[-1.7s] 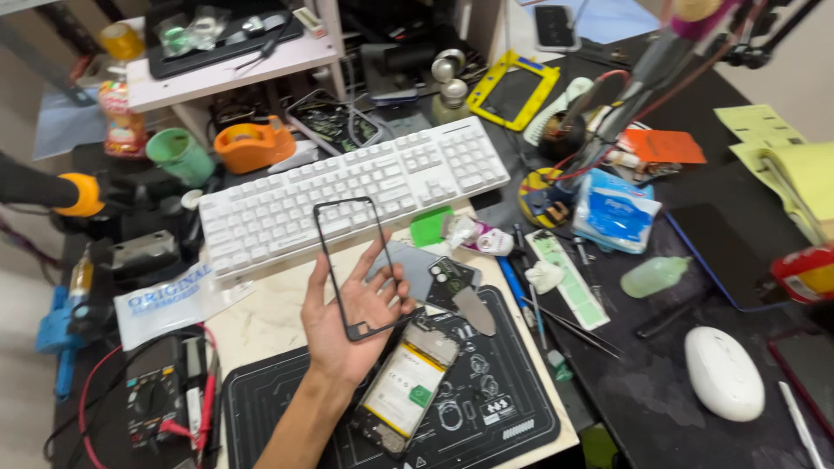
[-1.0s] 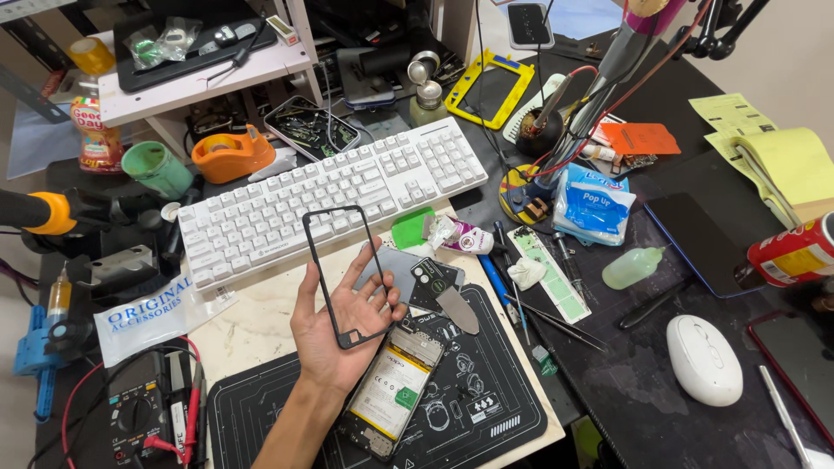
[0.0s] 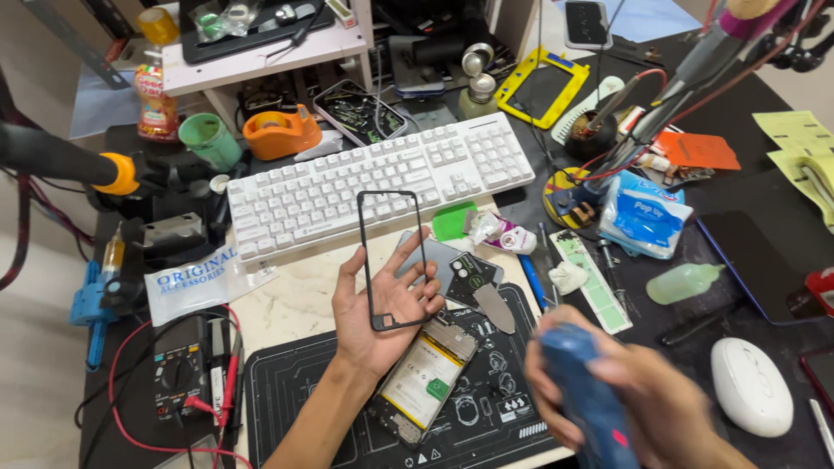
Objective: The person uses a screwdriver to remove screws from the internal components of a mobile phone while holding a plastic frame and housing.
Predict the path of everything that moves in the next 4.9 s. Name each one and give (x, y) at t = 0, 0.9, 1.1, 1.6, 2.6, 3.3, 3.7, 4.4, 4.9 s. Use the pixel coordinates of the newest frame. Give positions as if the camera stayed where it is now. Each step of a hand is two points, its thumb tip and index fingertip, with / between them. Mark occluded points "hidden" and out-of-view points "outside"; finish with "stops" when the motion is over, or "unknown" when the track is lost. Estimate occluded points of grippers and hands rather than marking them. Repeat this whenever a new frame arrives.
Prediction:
black plastic phone frame: (396, 261) (412, 266) (416, 269) (417, 271) (416, 269) (409, 262) (408, 262) (380, 262) (348, 255)
left hand: (356, 247)/(428, 232) (374, 249)/(453, 243) (378, 250)/(456, 248) (382, 249)/(459, 251) (382, 247)/(458, 250) (373, 249)/(446, 245) (370, 248)/(446, 241) (365, 254)/(397, 214) (339, 254)/(384, 222)

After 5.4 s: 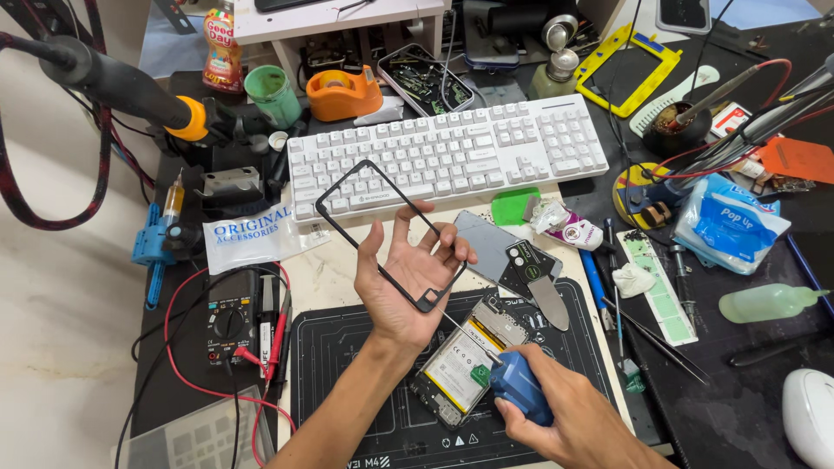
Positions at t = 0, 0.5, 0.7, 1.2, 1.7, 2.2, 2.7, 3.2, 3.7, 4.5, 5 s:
black plastic phone frame: (391, 234) (387, 243) (390, 245) (398, 252) (386, 255) (403, 258) (409, 227) (413, 226) (411, 223) (458, 243) (464, 249)
blue electric screwdriver: (520, 387) (515, 393) (512, 393) (506, 399) (506, 406) (512, 399) (532, 375) (549, 366) (540, 370) (553, 372) (592, 368)
left hand: (375, 225)/(427, 214) (364, 235)/(423, 217) (366, 235)/(427, 218) (379, 243)/(432, 225) (380, 251)/(418, 223) (408, 258)/(433, 230) (420, 233)/(438, 194) (402, 228)/(459, 195) (397, 229)/(458, 190) (430, 221)/(512, 225) (464, 241)/(508, 230)
right hand: (502, 408)/(506, 356) (496, 412)/(503, 362) (493, 412)/(503, 365) (492, 421)/(496, 370) (491, 423)/(490, 379) (495, 418)/(494, 374) (508, 396)/(502, 351) (523, 389)/(519, 333) (522, 394)/(518, 338) (535, 399)/(527, 334) (565, 359)/(538, 329)

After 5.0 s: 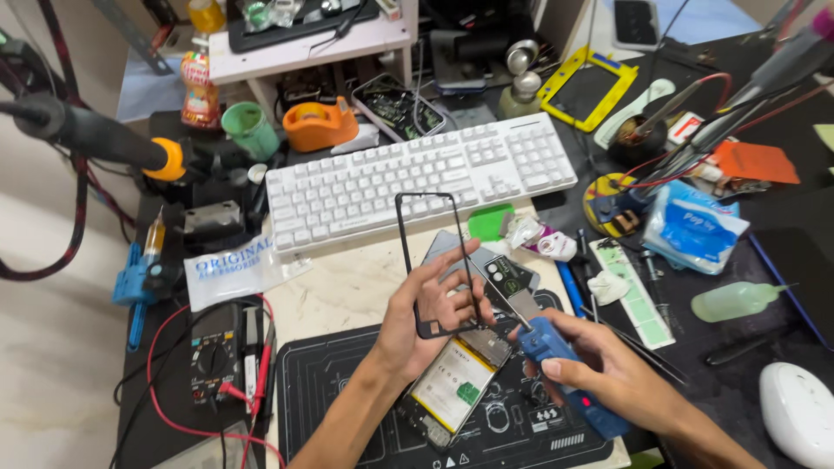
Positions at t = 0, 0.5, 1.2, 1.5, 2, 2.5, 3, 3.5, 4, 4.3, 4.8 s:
black plastic phone frame: (438, 264) (435, 272) (487, 300) (505, 329) (507, 373) (474, 336) (470, 329) (476, 336) (475, 333) (479, 337) (483, 337)
blue electric screwdriver: (569, 374) (546, 394) (605, 333) (624, 331) (590, 354) (590, 347) (558, 341) (557, 343) (552, 347) (550, 349) (548, 354)
left hand: (436, 258)/(481, 244) (462, 272)/(476, 234) (532, 341)/(486, 234) (511, 314)/(501, 311) (505, 306)/(547, 297) (487, 289)/(492, 255) (487, 294)/(484, 247) (486, 294)/(485, 249) (482, 282)/(485, 250) (484, 282)/(486, 250) (487, 283)/(492, 254)
right hand: (541, 367)/(516, 338) (533, 382)/(487, 353) (622, 304)/(553, 279) (649, 295)/(570, 288) (581, 319)/(532, 320) (562, 334)/(546, 310) (536, 362)/(537, 308) (531, 360)/(542, 318) (526, 360)/(536, 324) (526, 365)/(538, 326) (525, 369)/(537, 329)

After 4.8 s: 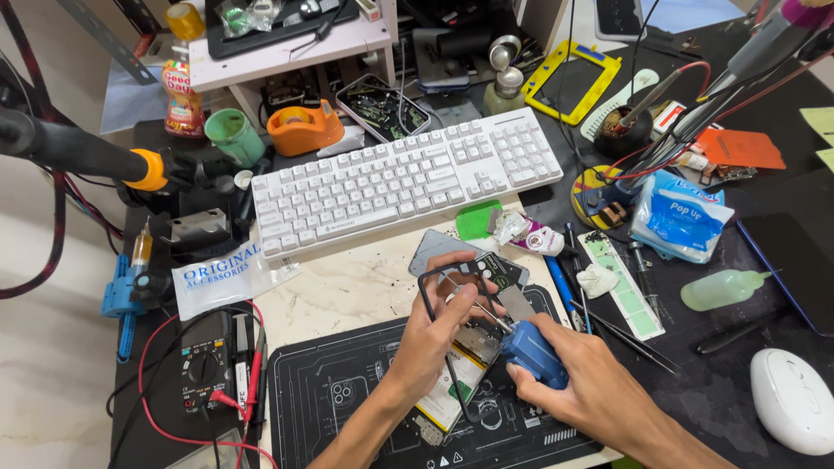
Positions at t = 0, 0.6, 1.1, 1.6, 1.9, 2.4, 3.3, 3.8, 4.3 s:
black plastic phone frame: (469, 341) (468, 339) (470, 350) (453, 348) (449, 348) (449, 348) (448, 354) (453, 404) (468, 410)
blue electric screwdriver: (534, 356) (534, 352) (532, 355) (544, 344) (544, 342) (546, 344) (540, 346) (565, 334) (574, 352)
left hand: (471, 287)/(476, 258) (470, 285)/(478, 258) (480, 292)/(491, 268) (415, 253)/(485, 270) (420, 255)/(489, 271) (418, 257)/(489, 269) (429, 265)/(497, 279) (499, 314)/(543, 340) (509, 339)/(521, 395)
right hand: (512, 372)/(523, 331) (512, 371)/(522, 330) (515, 374)/(521, 329) (515, 363)/(525, 308) (519, 364)/(524, 308) (519, 365)/(526, 308) (517, 368)/(526, 313) (525, 354)/(538, 306) (536, 363)/(535, 321)

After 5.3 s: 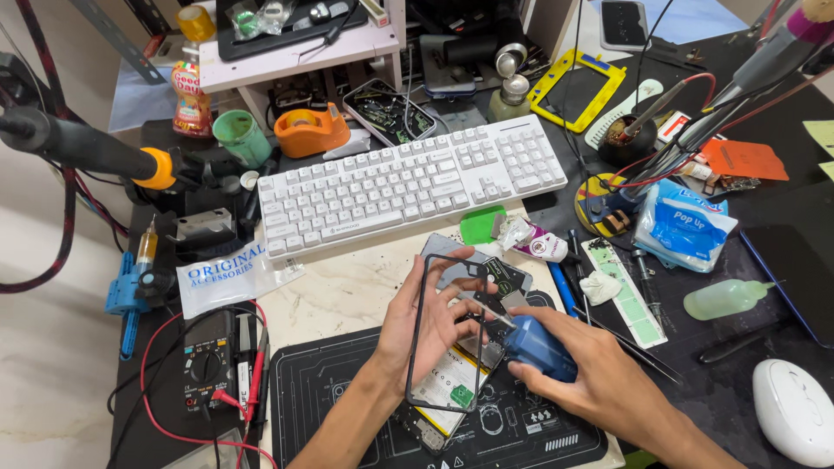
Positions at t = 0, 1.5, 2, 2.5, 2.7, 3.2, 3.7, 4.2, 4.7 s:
black plastic phone frame: (447, 332) (453, 349) (447, 344) (449, 345) (451, 344) (448, 346) (447, 342) (389, 316) (401, 316)
blue electric screwdriver: (540, 349) (540, 353) (533, 365) (534, 364) (536, 363) (542, 361) (536, 366) (556, 348) (560, 346)
left hand: (417, 254)/(475, 255) (439, 264)/(491, 259) (430, 262)/(480, 254) (431, 262)/(481, 254) (430, 262)/(479, 254) (432, 262)/(482, 253) (430, 259)/(480, 251) (387, 241)/(418, 264) (399, 263)/(393, 264)
right hand: (515, 371)/(515, 309) (519, 374)/(533, 324) (517, 391)/(523, 340) (518, 387)/(524, 337) (518, 387)/(525, 336) (523, 387)/(528, 333) (520, 392)/(520, 339) (528, 374)/(535, 319) (531, 371)/(535, 319)

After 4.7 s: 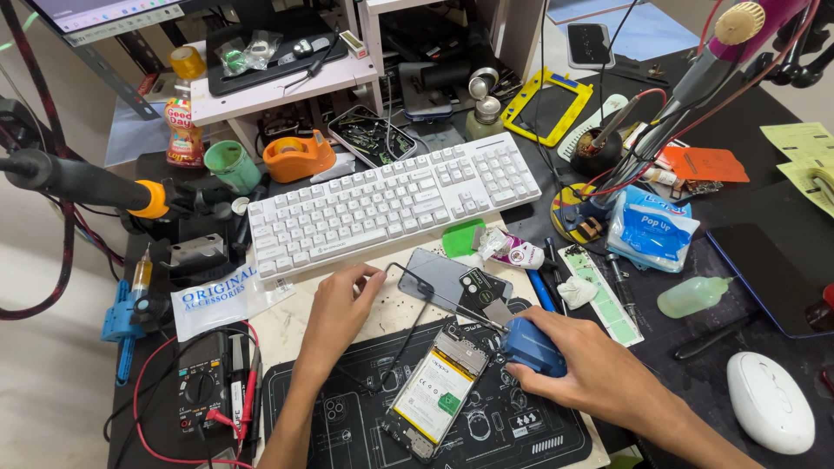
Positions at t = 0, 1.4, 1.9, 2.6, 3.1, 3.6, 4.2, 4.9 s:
blue electric screwdriver: (534, 348) (558, 345) (562, 337) (572, 336) (584, 339) (599, 344) (655, 316) (569, 381)
left hand: (382, 276)/(377, 277) (452, 328)/(444, 324) (453, 325)/(444, 322) (457, 334)/(448, 327) (464, 342)/(453, 335) (466, 351)/(456, 344) (397, 314)/(394, 312) (164, 250)/(217, 247)
right hand: (507, 373)/(512, 323) (541, 378)/(532, 319) (545, 370)/(537, 309) (562, 372)/(545, 313) (578, 374)/(553, 320) (594, 381)/(565, 324) (625, 355)/(598, 300) (562, 418)/(527, 346)

